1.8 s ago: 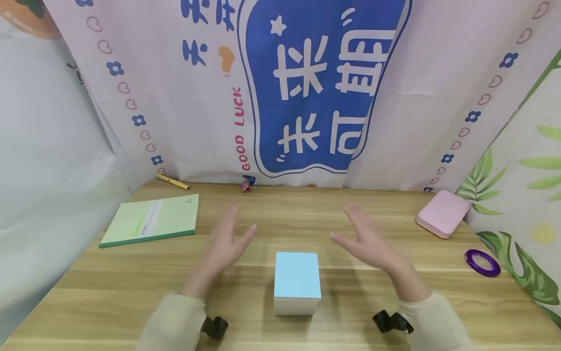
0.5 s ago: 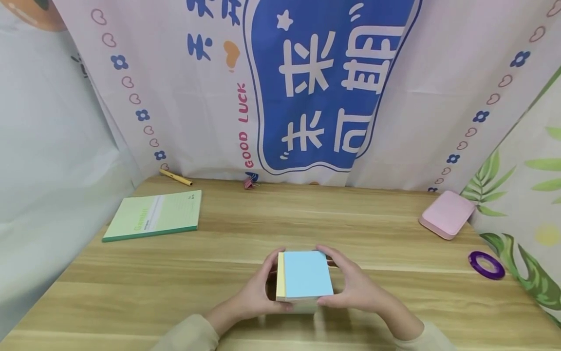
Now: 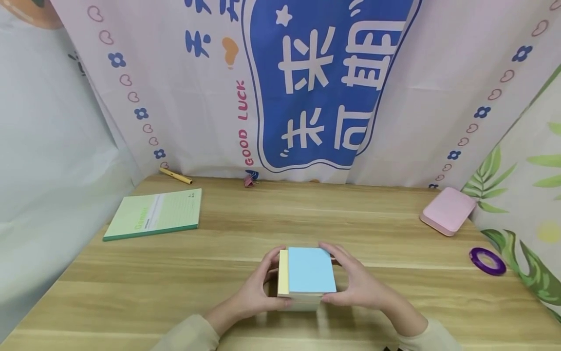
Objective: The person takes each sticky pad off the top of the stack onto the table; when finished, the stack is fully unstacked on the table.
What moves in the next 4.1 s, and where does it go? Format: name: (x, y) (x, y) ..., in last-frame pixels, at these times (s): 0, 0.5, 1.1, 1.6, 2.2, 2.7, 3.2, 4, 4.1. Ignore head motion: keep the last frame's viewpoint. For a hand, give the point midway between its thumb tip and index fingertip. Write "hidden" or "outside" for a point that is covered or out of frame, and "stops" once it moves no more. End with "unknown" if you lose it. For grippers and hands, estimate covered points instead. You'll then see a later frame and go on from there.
blue sticky pad: (311, 270) (325, 254) (308, 197) (288, 199) (276, 202) stops
yellow sticky pad: (284, 273) (284, 273) (284, 273) (284, 273) (284, 273) (284, 273) (284, 273) (298, 275) (301, 274)
right hand: (312, 269) (326, 252) (310, 196) (288, 196) (279, 198) (289, 191) (301, 234) (300, 274) (302, 275)

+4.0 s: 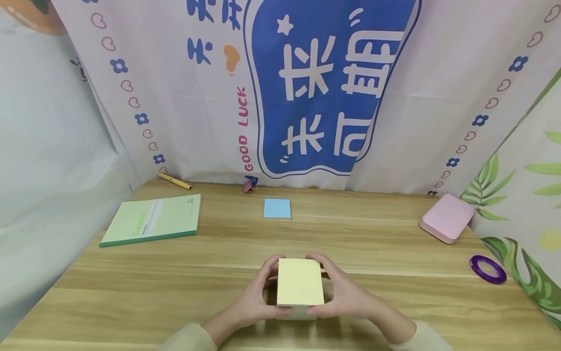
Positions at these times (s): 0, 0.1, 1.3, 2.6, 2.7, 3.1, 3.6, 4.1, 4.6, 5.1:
yellow sticky pad: (300, 282) (303, 282) (337, 221) (313, 208) stops
green sticky pad: hidden hidden (299, 284) (299, 284) (299, 284) (299, 284) (299, 284) (299, 284) (299, 284) (310, 282)
right hand: (300, 281) (302, 282) (336, 222) (313, 207) (310, 208) (315, 208) (319, 209) (305, 259) (300, 281) (308, 282)

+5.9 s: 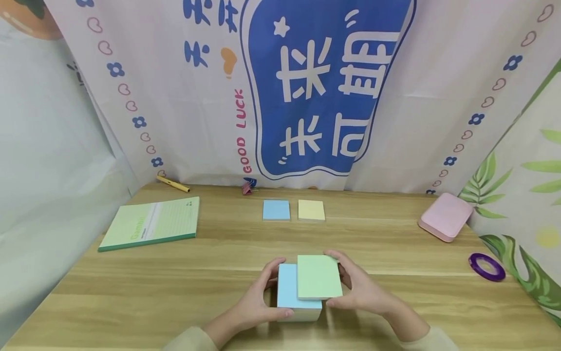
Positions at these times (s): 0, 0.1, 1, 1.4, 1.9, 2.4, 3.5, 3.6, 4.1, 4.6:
green sticky pad: (319, 277) (318, 274) (351, 200) (350, 211) stops
blue sticky pad: (289, 289) (289, 289) (289, 289) (289, 289) (289, 289) (289, 289) (289, 289) (300, 287) (303, 285) (309, 281)
right hand: (317, 275) (316, 273) (349, 202) (348, 210) (346, 211) (348, 208) (299, 275) (296, 280) (300, 281) (310, 275)

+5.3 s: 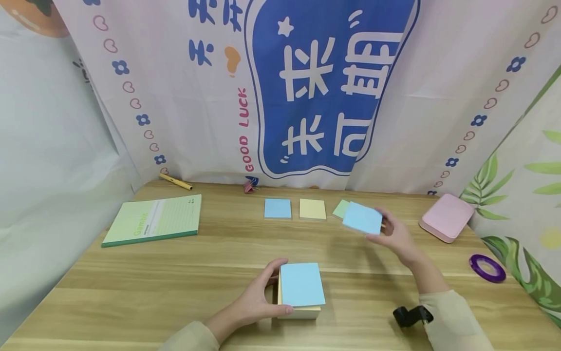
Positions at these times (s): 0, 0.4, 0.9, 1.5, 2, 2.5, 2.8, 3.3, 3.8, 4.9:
blue sticky pad: (363, 218) (385, 201) (387, 211) (389, 215) stops
blue sticky pad: (302, 284) (302, 284) (302, 284) (302, 284) (302, 284) (302, 284) (302, 284) (302, 284) (304, 286) (303, 234)
right hand: (362, 221) (382, 203) (386, 211) (390, 214) (384, 203) (352, 211) (326, 239) (303, 274) (301, 283) (302, 234)

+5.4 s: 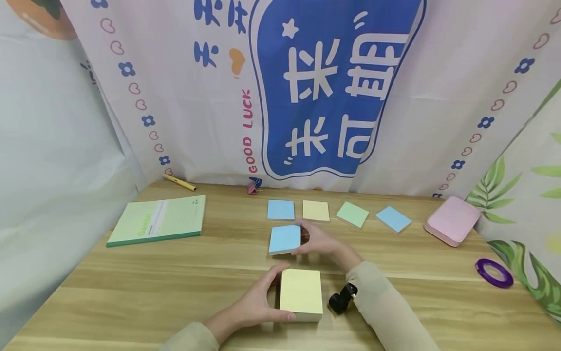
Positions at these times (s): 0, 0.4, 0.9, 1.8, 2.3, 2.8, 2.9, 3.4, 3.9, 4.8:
yellow sticky pad: (301, 291) (301, 291) (301, 291) (301, 291) (302, 290) (307, 288) (310, 286) (331, 249) (330, 244) (328, 243)
right hand: (285, 237) (286, 237) (294, 234) (304, 282) (301, 288) (306, 288) (308, 286) (330, 249) (328, 241) (327, 246)

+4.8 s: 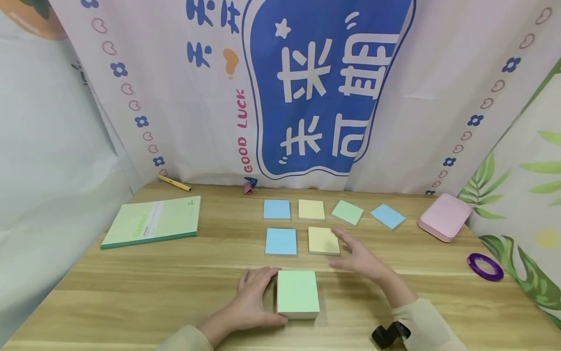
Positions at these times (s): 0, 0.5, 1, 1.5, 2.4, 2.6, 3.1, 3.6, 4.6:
green sticky pad: (298, 292) (298, 292) (296, 291) (307, 286) (361, 239) (363, 242) stops
right hand: (322, 244) (299, 285) (298, 288) (310, 280) (362, 240) (363, 241) (367, 241) (360, 236) (302, 287)

